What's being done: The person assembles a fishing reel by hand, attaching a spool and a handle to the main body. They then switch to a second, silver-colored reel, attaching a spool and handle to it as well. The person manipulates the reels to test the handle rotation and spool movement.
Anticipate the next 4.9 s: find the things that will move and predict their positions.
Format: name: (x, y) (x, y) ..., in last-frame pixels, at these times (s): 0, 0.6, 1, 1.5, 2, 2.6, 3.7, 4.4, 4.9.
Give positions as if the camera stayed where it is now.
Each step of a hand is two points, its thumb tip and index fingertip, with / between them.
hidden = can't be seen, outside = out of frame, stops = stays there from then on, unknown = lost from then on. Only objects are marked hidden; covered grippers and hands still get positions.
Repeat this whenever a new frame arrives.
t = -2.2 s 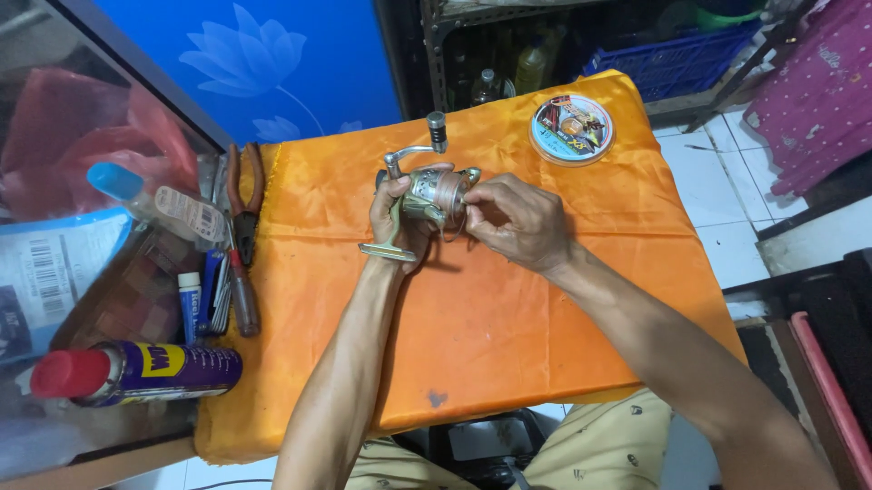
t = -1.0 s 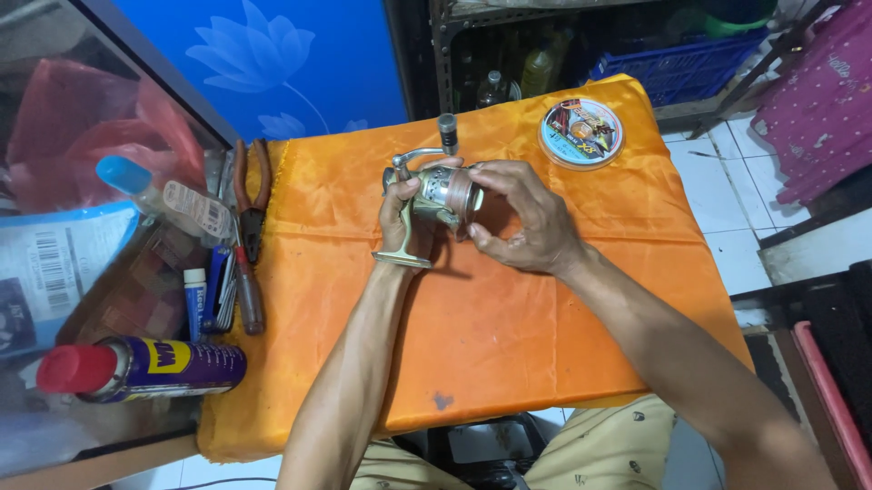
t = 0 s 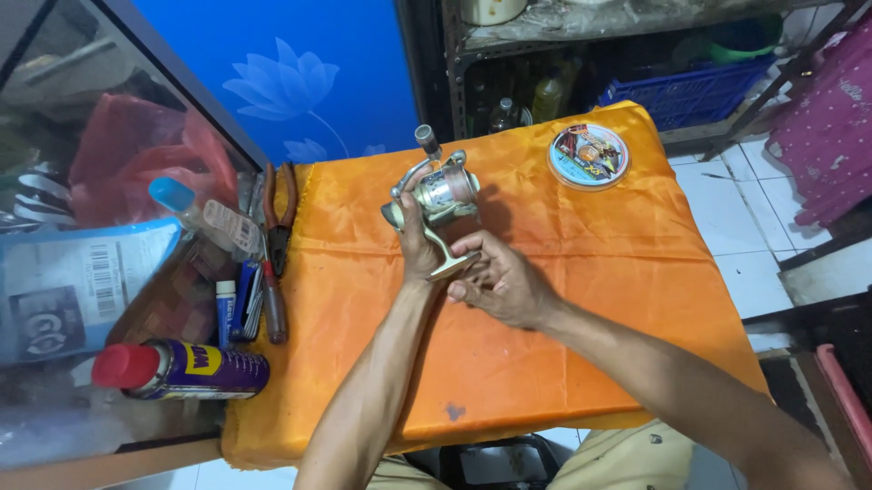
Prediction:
silver-gold fishing reel body: (428, 203) (457, 194) (464, 200) (483, 188) (481, 195) (458, 210) (435, 208) stops
silver reel spool with line: (454, 188) (486, 176) (482, 184) (508, 174) (511, 186) (496, 198) (471, 210) stops
small gold drag knob: (473, 182) (503, 173) (486, 180) (516, 171) (519, 185) (518, 197) (490, 213) stops
left hand: (403, 187)/(427, 162) (446, 186)/(439, 163) (412, 174)/(424, 183) (422, 174)/(429, 192) (424, 180)/(429, 192) (446, 206)/(494, 219) (424, 198)/(446, 181) (425, 184)/(457, 186) (431, 182)/(449, 184)
right hand: (453, 290)/(454, 251) (459, 276)/(461, 263) (456, 279)/(452, 272) (468, 267)/(460, 265) (464, 274)/(453, 274) (453, 294)/(444, 272) (485, 222)/(495, 209) (501, 219)/(493, 215) (491, 217)/(499, 205)

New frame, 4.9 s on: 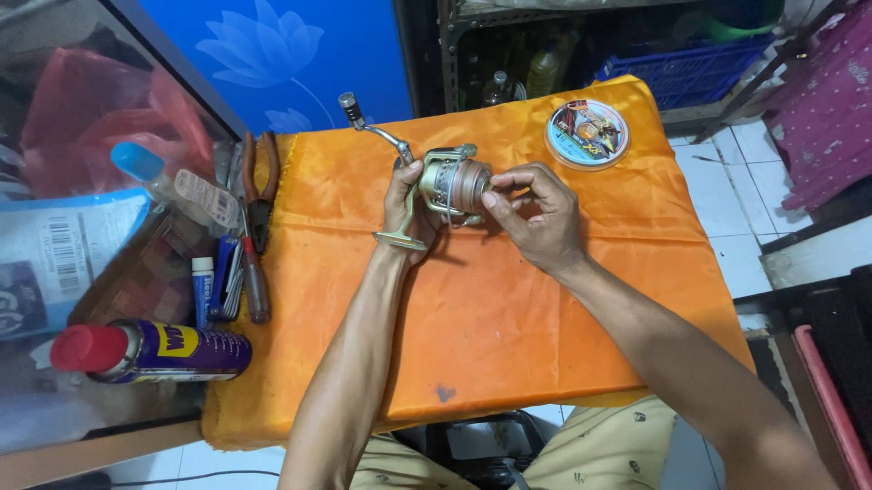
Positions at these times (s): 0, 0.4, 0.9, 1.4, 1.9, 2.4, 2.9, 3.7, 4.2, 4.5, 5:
right hand: (486, 192)/(495, 180) (483, 193)/(490, 181) (490, 192)/(497, 171) (499, 188)/(497, 182) (495, 197)/(497, 199) (494, 196)/(490, 196) (489, 203)/(496, 191) (493, 205)/(494, 190) (489, 201)/(486, 198) (495, 194)/(495, 190) (484, 201)/(497, 186)

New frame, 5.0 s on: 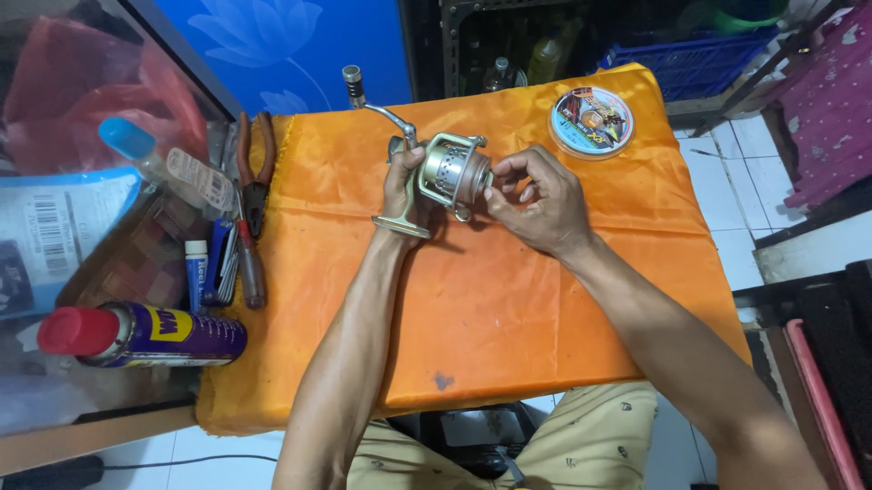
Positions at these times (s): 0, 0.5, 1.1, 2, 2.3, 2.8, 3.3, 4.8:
left hand: (431, 138)/(449, 139) (424, 150)/(435, 149) (426, 151)/(434, 150) (454, 174)/(449, 151) (438, 174)/(443, 143) (418, 164)/(432, 139) (421, 154)/(430, 134) (426, 152)/(437, 131)
right hand: (486, 188)/(499, 173) (496, 182)/(492, 181) (491, 186)/(500, 171) (505, 176)/(497, 168) (501, 185)/(493, 183) (500, 181)/(498, 176) (497, 185)/(500, 175) (491, 186)/(497, 181)

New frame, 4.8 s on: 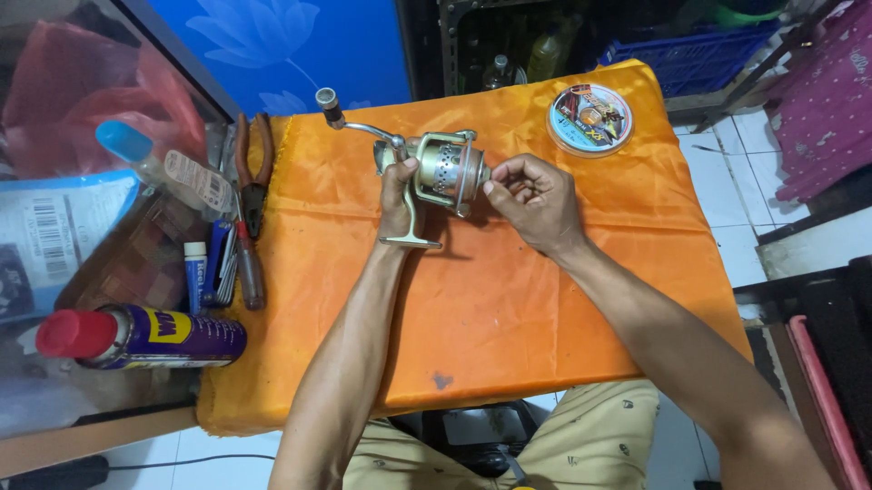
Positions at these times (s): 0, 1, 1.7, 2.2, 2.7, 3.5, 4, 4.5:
silver-gold fishing reel body: (422, 166) (423, 167) (423, 166) (419, 163) (418, 162) (400, 171) (434, 169) (435, 170)
silver reel spool with line: (462, 171) (463, 173) (463, 170) (461, 169) (459, 168) (434, 175) (476, 174) (482, 174)
small gold drag knob: (485, 176) (485, 177) (487, 176) (485, 172) (485, 171) (503, 178) hidden hidden
left hand: (423, 152)/(434, 130) (421, 153)/(434, 132) (414, 160)/(421, 137) (418, 144)/(428, 130) (407, 152)/(420, 133) (376, 149)/(407, 145) (441, 159)/(446, 145) (455, 159)/(454, 148)
right hand: (489, 185)/(495, 180) (494, 183)/(492, 179) (493, 180)/(493, 182) (489, 182)/(493, 162) (492, 175)/(496, 161) (506, 180)/(499, 163) (468, 204)/(492, 150) (475, 198)/(501, 150)

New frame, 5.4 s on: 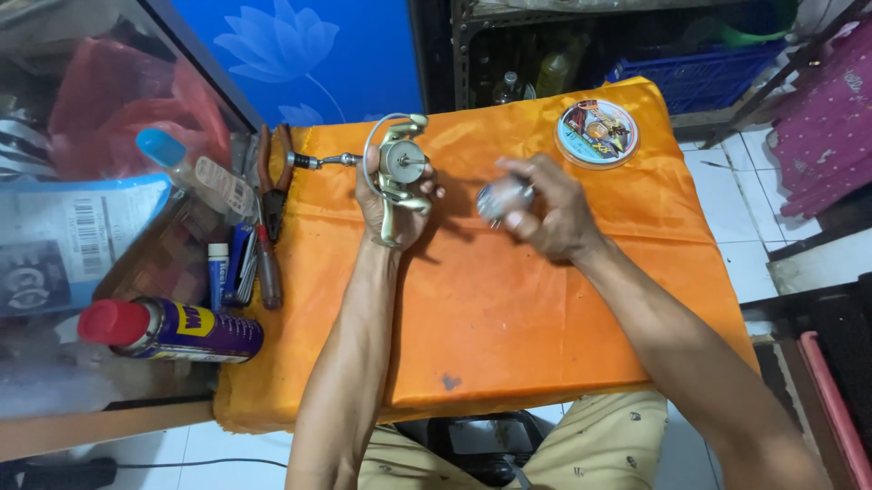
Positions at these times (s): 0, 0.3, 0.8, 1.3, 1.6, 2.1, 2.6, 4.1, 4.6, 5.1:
silver-gold fishing reel body: (402, 166) (398, 171) (448, 187) (455, 193) (442, 175) (435, 170) (452, 186) (444, 177) stops
silver reel spool with line: (504, 201) (469, 243) stops
left hand: (365, 145)/(417, 147) (363, 149)/(421, 168) (434, 176)/(474, 187) (487, 192)/(472, 170) (444, 148)/(465, 159) (418, 149)/(438, 195) (446, 162)/(462, 193) (438, 160)/(448, 176) (444, 164)/(450, 176) (445, 158)/(454, 172)
right hand: (506, 223)/(499, 162) (468, 267)/(461, 222) (473, 205)/(468, 179) (489, 205)/(498, 192) (494, 194)/(499, 169) (479, 209)/(484, 178) (472, 204)/(506, 139) (502, 191)/(502, 188) (482, 216)/(480, 198) (486, 202)/(492, 179)

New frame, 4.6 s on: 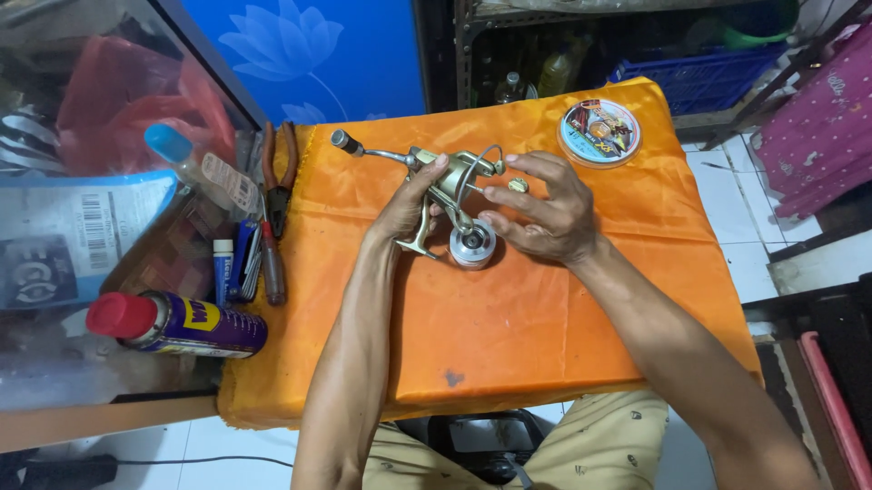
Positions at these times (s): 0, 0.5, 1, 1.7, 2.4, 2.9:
silver-gold fishing reel body: (450, 177) (450, 175) (445, 170) (445, 176) (463, 168) (469, 165)
left hand: (448, 161)/(453, 174) (449, 155)/(458, 169) (433, 147)/(447, 186) (421, 137)/(445, 184) (402, 125)/(422, 146) (448, 168)/(448, 142)
right hand: (486, 212)/(484, 195) (490, 199)/(497, 176) (524, 174)/(526, 169) (524, 157)/(512, 161) (514, 159)/(502, 164) (506, 159)/(492, 163)

